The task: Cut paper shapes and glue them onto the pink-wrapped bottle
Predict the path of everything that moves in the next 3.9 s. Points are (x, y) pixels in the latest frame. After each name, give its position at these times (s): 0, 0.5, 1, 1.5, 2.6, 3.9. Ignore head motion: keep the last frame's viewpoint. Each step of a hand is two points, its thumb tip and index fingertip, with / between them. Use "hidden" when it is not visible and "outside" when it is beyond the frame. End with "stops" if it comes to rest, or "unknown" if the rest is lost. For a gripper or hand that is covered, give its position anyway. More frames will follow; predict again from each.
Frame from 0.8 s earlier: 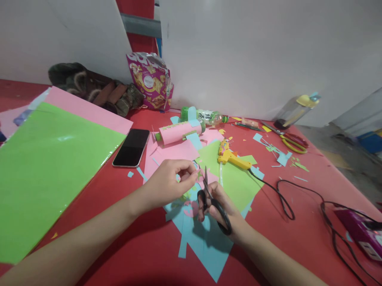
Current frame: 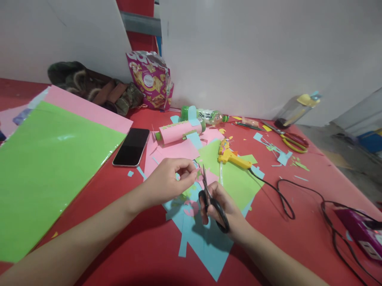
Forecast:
black-handled scissors: (208, 198) (207, 199) (216, 189) (210, 196) (213, 188) (205, 194)
small green paper piece: (199, 171) (198, 171) (197, 187) hidden (198, 172) (199, 170)
left hand: (196, 173)/(190, 182) (195, 172)/(188, 182) (193, 185)/(187, 193) (196, 207)/(185, 208) (195, 174)/(188, 184) (195, 172)/(190, 183)
right hand: (209, 207)/(211, 200) (208, 208)/(211, 201) (204, 199)/(217, 189) (196, 211)/(213, 192) (208, 196)/(214, 188) (219, 208)/(208, 196)

